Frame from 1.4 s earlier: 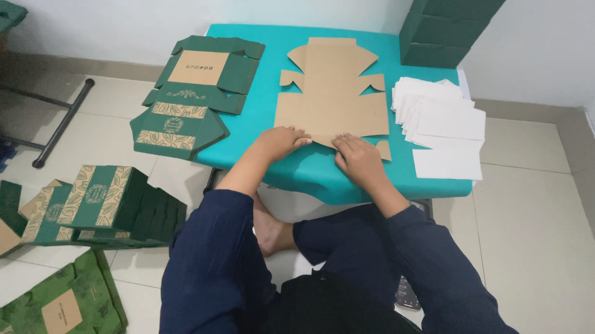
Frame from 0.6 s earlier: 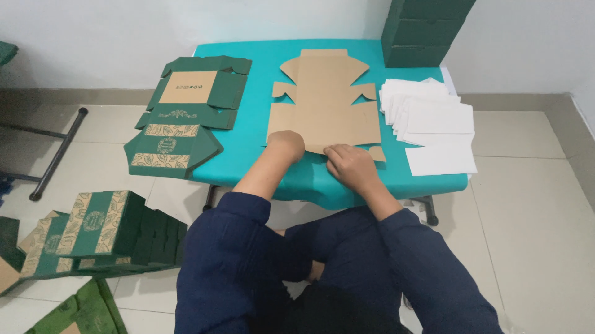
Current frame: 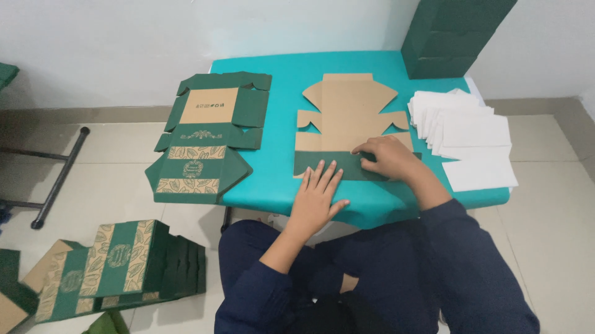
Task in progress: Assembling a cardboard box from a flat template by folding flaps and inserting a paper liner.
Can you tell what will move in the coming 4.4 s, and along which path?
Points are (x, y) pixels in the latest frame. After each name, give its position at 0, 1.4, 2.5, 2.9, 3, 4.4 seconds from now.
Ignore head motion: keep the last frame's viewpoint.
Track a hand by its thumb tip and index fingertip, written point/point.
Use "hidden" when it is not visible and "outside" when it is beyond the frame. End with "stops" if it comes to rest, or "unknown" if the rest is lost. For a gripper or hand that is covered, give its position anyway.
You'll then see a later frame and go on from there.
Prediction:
green and brown cardboard box template: (351, 128) (345, 124) (338, 137) (336, 136) (339, 135) (345, 135)
left hand: (349, 201)/(341, 171) (319, 177)/(297, 143) (323, 206)/(325, 188) (344, 197)/(328, 163) (347, 200)/(330, 163) (342, 215)/(332, 162)
right hand: (363, 161)/(358, 153) (366, 186)/(370, 166) (369, 151)/(361, 142) (353, 128)/(351, 118) (344, 152)/(344, 139) (366, 177)/(367, 162)

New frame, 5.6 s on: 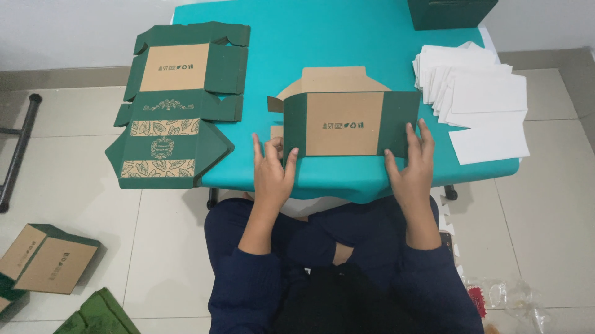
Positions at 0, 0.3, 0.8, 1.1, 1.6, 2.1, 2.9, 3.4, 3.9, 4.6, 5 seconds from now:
green and brown cardboard box template: (344, 117) (365, 136) (345, 110) (346, 112) (345, 112) (344, 113) (354, 78) (331, 120) (330, 124) stops
left hand: (296, 150)/(284, 143) (287, 149)/(276, 145) (324, 153)/(309, 131) (350, 196)/(336, 158) (347, 192)/(334, 158) (347, 198)/(331, 162) (339, 201)/(326, 157) (241, 166)/(236, 148) (255, 149)/(246, 137) (259, 177)/(259, 157) (256, 175)/(261, 154)
right hand: (387, 151)/(407, 124) (421, 157)/(448, 131) (348, 166)/(352, 143) (350, 165)/(343, 154) (363, 166)/(354, 156) (380, 162)/(371, 162) (426, 82)/(424, 76) (313, 167)/(299, 155) (303, 184)/(308, 157) (268, 175)/(264, 159) (270, 175)/(264, 159)

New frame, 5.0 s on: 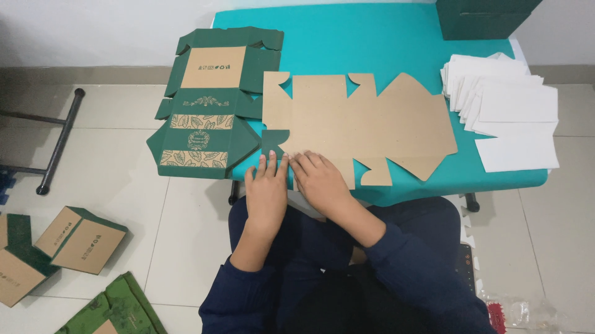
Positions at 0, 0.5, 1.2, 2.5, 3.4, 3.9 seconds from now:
left hand: (281, 174)/(287, 154) (281, 178)/(290, 157) (291, 174)/(291, 161) (299, 172)/(290, 163) (354, 206)/(350, 165) (360, 200)/(352, 162)
right hand: (295, 174)/(291, 158) (330, 148)/(329, 128) (311, 172)/(304, 156) (373, 152)/(387, 121) (370, 174)/(360, 153) (367, 182)/(361, 160)

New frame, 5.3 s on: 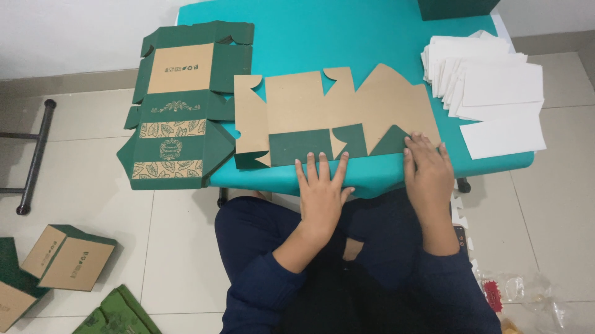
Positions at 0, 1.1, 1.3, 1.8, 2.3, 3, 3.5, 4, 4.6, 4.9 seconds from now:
green and brown cardboard box template: (336, 115) (364, 100) (363, 100) (348, 99) (341, 97) (343, 96) (343, 96) (346, 97) (325, 104) (330, 113)
left hand: (352, 189)/(346, 153) (337, 142)/(319, 115) (326, 151)/(323, 137) (313, 169)/(307, 156) (311, 166)/(316, 157) (344, 196)/(323, 170) (344, 197)/(322, 169) (340, 204)/(318, 169) (286, 165)/(252, 145) (290, 184)/(261, 156)
right hand: (406, 151)/(405, 138) (375, 186)/(371, 178) (339, 180)/(339, 177) (319, 170)/(321, 163) (332, 169)/(332, 166) (367, 169)/(363, 161) (363, 175)/(360, 161) (378, 130)/(371, 115) (329, 176)/(313, 166) (312, 174)/(302, 172)

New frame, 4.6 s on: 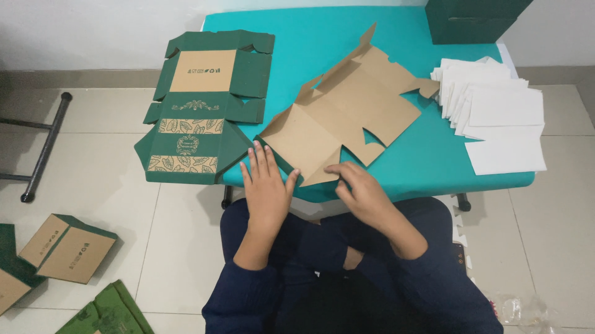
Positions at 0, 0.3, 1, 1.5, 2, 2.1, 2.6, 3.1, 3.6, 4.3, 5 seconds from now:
green and brown cardboard box template: (342, 113) (347, 122) (370, 130) (372, 130) (370, 129) (369, 128) (370, 126) (364, 124) (362, 129) stops
left hand: (300, 170)/(268, 148) (303, 188)/(276, 159) (291, 158)/(281, 141) (300, 171)/(288, 155) (313, 176)/(285, 158) (316, 178)/(285, 158) (322, 189)/(286, 157) (338, 197)/(306, 154) (349, 196)/(312, 155) (342, 190)/(328, 155) (353, 204)/(342, 150)
right hand: (342, 182)/(327, 172) (325, 179)/(316, 176) (313, 150)/(314, 142) (301, 173)/(294, 156) (320, 179)/(317, 161) (317, 183)/(316, 162) (352, 187)/(345, 162) (345, 150)/(340, 140) (339, 155)/(336, 148) (342, 183)/(338, 159) (384, 192)/(375, 168)

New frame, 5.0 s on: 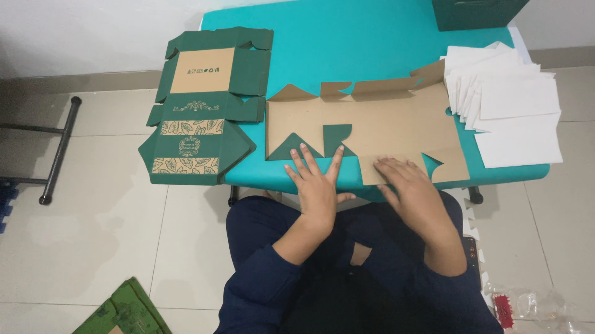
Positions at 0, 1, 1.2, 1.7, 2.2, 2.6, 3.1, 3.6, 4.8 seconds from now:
green and brown cardboard box template: (361, 124) (361, 123) (362, 123) (363, 124) (361, 125) (360, 127) (361, 124) (359, 121) (359, 77)
left hand: (354, 199)/(340, 145) (351, 200)/(341, 146) (352, 198)/(342, 146) (353, 197)/(340, 146) (344, 194)/(336, 152) (354, 205)/(330, 167) (406, 209)/(412, 173) (374, 151)/(387, 130) (382, 102)/(385, 99)
right hand: (384, 187)/(374, 162) (364, 161)/(359, 155) (383, 162)/(384, 155) (446, 191)/(447, 152) (459, 175)/(455, 161) (463, 170)/(466, 150) (447, 151)/(465, 128) (463, 161)/(460, 143) (422, 102)/(419, 94)

